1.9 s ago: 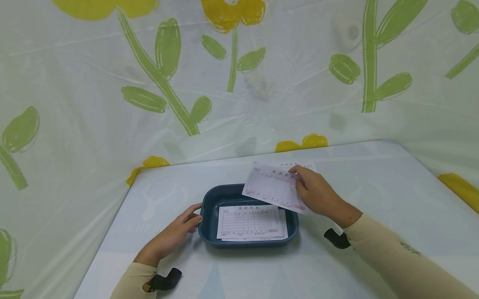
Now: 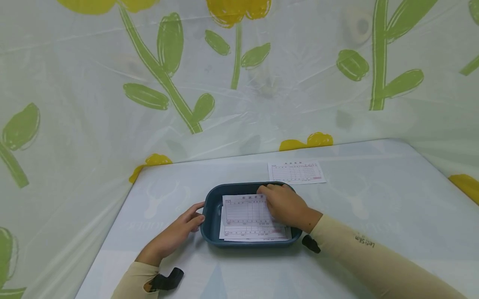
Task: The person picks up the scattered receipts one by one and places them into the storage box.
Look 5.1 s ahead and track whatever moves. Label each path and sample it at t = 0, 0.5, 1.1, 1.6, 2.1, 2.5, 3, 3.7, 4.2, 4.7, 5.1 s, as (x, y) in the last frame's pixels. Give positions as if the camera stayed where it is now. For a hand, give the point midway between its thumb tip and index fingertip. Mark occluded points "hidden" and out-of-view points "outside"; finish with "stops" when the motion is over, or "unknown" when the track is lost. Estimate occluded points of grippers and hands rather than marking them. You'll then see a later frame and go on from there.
right hand: (261, 198) (263, 206) (262, 207) (260, 209) (260, 199) (279, 182) (298, 172) (303, 172) stops

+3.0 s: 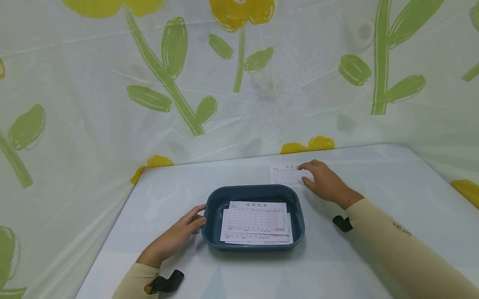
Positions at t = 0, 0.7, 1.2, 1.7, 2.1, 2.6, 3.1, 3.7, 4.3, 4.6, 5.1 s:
white printed receipt: (297, 176) (297, 176) (297, 175) (297, 174) (296, 175) (296, 173) (298, 174) (304, 177) (307, 171) stops
right hand: (300, 175) (305, 175) (305, 174) (305, 173) (306, 175) (312, 173) (316, 175) (325, 174) (332, 168) stops

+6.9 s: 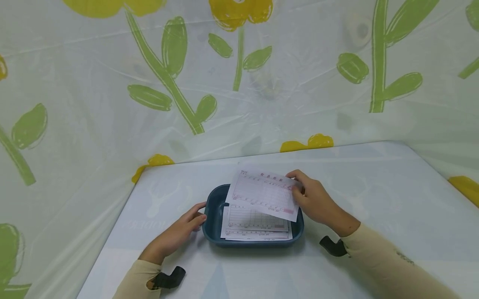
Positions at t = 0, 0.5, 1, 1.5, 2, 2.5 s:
white printed receipt: (264, 194) (255, 206) (253, 218) (254, 223) stops
right hand: (288, 184) (276, 195) (270, 206) stops

